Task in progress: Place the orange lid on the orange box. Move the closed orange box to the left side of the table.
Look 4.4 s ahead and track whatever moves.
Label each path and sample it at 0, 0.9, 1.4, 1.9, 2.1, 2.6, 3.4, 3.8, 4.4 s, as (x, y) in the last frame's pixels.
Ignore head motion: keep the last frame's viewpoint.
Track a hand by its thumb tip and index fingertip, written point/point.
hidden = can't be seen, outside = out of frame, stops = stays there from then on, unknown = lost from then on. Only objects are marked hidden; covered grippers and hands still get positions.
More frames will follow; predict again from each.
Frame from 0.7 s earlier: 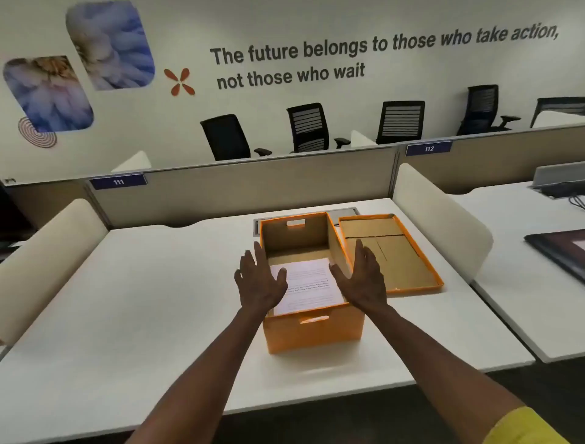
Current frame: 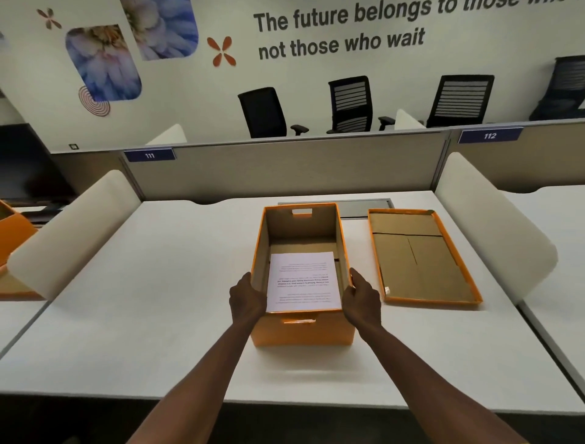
orange box lid: (420, 255) (420, 255) (421, 253) (433, 239) (433, 245) (438, 228) (316, 255) (300, 258) (296, 252)
left hand: (261, 290)/(253, 281) (426, 291)/(405, 265) (411, 292)/(386, 276) (444, 260)/(422, 254) (472, 215)/(450, 224) (431, 197)/(430, 192) (275, 230)/(257, 229) (265, 248)/(250, 244) (262, 243)/(255, 241)
right hand: (347, 284)/(352, 268) (434, 288)/(457, 277) (456, 287)/(479, 282) (469, 261)/(466, 258) (458, 247)/(458, 245) (475, 240)/(474, 245) (356, 254)/(356, 244) (335, 256)/(341, 247) (329, 250)/(335, 244)

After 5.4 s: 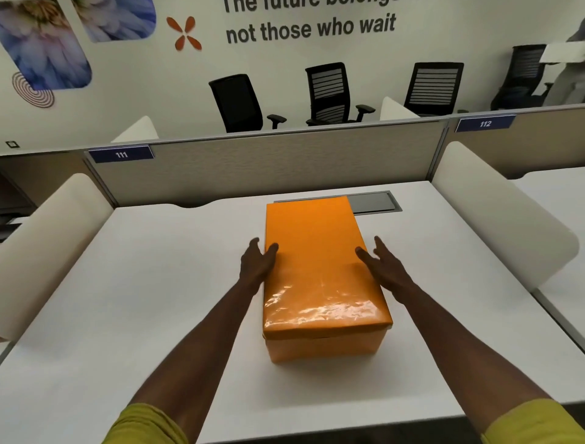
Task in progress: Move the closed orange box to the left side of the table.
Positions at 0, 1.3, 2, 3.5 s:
orange box: (325, 344) (325, 344) (312, 341) (105, 301)
orange box lid: (320, 263) (321, 256) (299, 258) (90, 233)
left hand: (276, 241)/(258, 234) (266, 249)/(263, 248) (257, 281)/(242, 269) (35, 258)/(34, 250)
right hand: (356, 247)/(373, 235) (363, 239)/(370, 233) (346, 271)/(345, 252) (104, 251)/(138, 234)

